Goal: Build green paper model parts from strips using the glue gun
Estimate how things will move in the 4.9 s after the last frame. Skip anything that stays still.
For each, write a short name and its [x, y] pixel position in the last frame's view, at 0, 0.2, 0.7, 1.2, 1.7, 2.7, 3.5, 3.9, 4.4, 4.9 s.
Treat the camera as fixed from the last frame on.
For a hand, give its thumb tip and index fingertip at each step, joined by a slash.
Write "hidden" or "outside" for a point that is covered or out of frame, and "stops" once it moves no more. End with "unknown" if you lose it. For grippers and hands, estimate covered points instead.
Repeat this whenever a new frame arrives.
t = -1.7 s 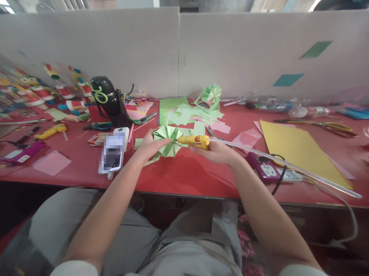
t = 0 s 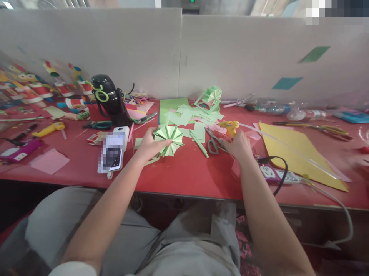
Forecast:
green pleated paper wheel: [169, 140] [168, 139] [167, 138] [166, 136] [169, 136] [171, 137] [171, 130] [181, 141] [179, 145] [179, 146]
left hand: [172, 140]/[160, 129] [172, 139]/[158, 126] [172, 138]/[159, 128] [170, 134]/[161, 126] [167, 132]/[161, 127] [168, 132]/[163, 127] [173, 137]/[163, 126] [160, 138]/[160, 130] [170, 147]/[172, 140] [167, 150]/[167, 144]
right hand: [221, 139]/[233, 133] [213, 147]/[216, 141] [177, 144]/[173, 142] [178, 143]/[174, 140] [178, 145]/[174, 142] [178, 145]/[174, 142] [179, 144]/[177, 141] [192, 139]/[193, 140] [188, 144]/[188, 145] [191, 146]/[190, 144]

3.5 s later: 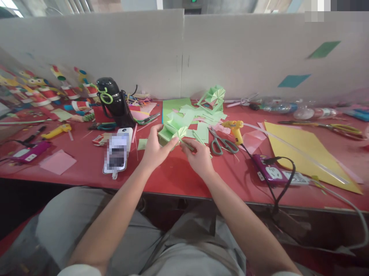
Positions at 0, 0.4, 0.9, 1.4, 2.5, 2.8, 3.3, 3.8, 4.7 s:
green pleated paper wheel: [175, 130] [184, 142] [182, 145] [182, 146] [181, 147] [181, 147] [184, 145] [186, 145] [188, 145]
left hand: [177, 138]/[166, 127] [163, 139]/[164, 131] [174, 147]/[176, 141] [170, 150]/[170, 144] [174, 152]/[175, 145] [171, 151]/[172, 146] [174, 148]/[175, 145] [170, 146]/[173, 136] [173, 147]/[170, 136]
right hand: [182, 144]/[180, 142] [195, 140]/[196, 140] [192, 145]/[192, 146] [194, 146]/[194, 145] [192, 147]/[192, 146] [193, 148]/[192, 146] [188, 154]/[188, 128] [200, 153]/[199, 140] [198, 150]/[195, 142]

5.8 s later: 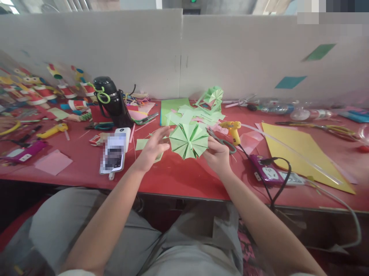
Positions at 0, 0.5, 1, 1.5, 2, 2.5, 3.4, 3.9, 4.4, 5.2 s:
yellow hot glue gun: [233, 128] [233, 128] [236, 124] [206, 133] [200, 136] [199, 137] [225, 130] [233, 128] [228, 125] [229, 126]
green pleated paper wheel: [189, 140] [178, 134] [174, 131] [171, 131] [172, 133] [172, 133] [171, 129] [175, 131] [173, 130] [170, 130]
left hand: [171, 145]/[171, 128] [172, 141]/[165, 127] [168, 141]/[158, 122] [167, 138]/[154, 122] [169, 141]/[155, 123] [168, 140]/[155, 124] [166, 136]/[158, 122] [168, 139]/[159, 124] [167, 136]/[159, 125] [169, 138]/[156, 124]
right hand: [200, 148]/[196, 149] [226, 140]/[226, 136] [228, 133]/[231, 132] [200, 142]/[200, 144] [195, 144]/[200, 149] [194, 145]/[199, 150] unknown

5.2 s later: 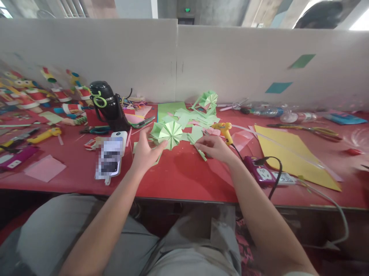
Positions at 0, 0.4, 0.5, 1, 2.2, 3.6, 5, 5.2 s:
green pleated paper wheel: [168, 133] [172, 137] [174, 138] [177, 141] [176, 142] [181, 147] [176, 120] [175, 122]
long green paper strip: [157, 161] [157, 161] [157, 161] [157, 161] [157, 161] [157, 161] [169, 152] [190, 153]
left hand: [166, 142]/[153, 128] [171, 146]/[159, 130] [173, 147]/[160, 131] [177, 150]/[166, 135] [177, 150]/[166, 135] [153, 155]/[152, 159] [155, 174]/[157, 179] [165, 171]/[168, 175]
right hand: [196, 145]/[196, 147] [187, 148]/[188, 146] [186, 148]/[187, 146] [187, 148]/[185, 146] [186, 149]/[185, 144] [190, 146]/[191, 148] [183, 121]/[186, 121] [190, 127]/[195, 123]

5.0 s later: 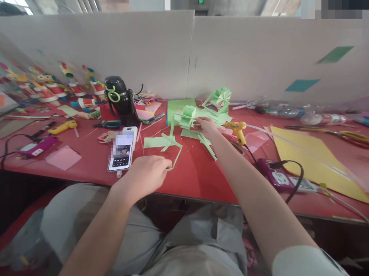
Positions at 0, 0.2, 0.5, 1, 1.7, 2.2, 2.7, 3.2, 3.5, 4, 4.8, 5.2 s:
long green paper strip: [180, 149] [203, 151] [191, 145] [197, 156] [195, 165] [199, 176] [200, 176] [200, 176] [194, 169] [196, 172] [194, 158] [199, 160]
long green paper strip: [171, 135] [171, 135] [171, 135] [171, 135] [175, 135] [181, 156] [181, 152] [182, 154] [176, 166] [182, 171] [177, 167] [167, 166]
left hand: [165, 170]/[167, 175] [175, 168]/[178, 172] [181, 162]/[183, 164] [186, 152]/[178, 155] [159, 145]/[162, 146] [181, 158]/[188, 146] [185, 168]/[174, 133] [181, 150]/[180, 144] [177, 149]/[177, 150] [181, 154]/[181, 153] [176, 147]/[175, 147] [173, 147]/[174, 146]
right hand: [194, 119]/[197, 119] [201, 124]/[206, 121] [198, 139]/[198, 138] [197, 144]/[201, 143] [192, 145]/[192, 144] [187, 155]/[185, 154] [188, 154]/[186, 153] [187, 156]/[185, 155] [188, 147]/[193, 148] [188, 150]/[192, 152] [199, 145]/[198, 145] [210, 138]/[208, 137]

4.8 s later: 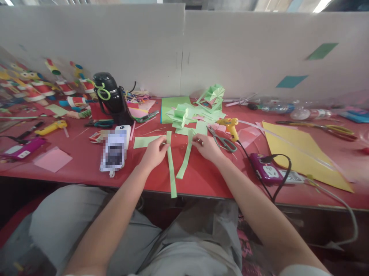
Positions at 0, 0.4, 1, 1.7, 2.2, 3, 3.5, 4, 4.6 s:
yellow hot glue gun: [231, 125] [231, 125] [229, 123] [193, 141] [186, 144] [186, 143] [186, 144] [191, 143] [220, 126]
long green paper strip: [187, 155] [192, 157] [207, 169] stops
long green paper strip: [171, 165] [161, 163] [171, 164] [172, 164] [173, 166] [173, 165] [173, 166] [171, 165] [170, 164]
right hand: [193, 142]/[192, 142] [204, 135]/[202, 134] [228, 133]/[231, 128] [194, 149]/[198, 147] [189, 152]/[194, 150] [189, 151]/[192, 148] [190, 151]/[193, 148] [195, 149]/[198, 148] [209, 136]/[214, 138]

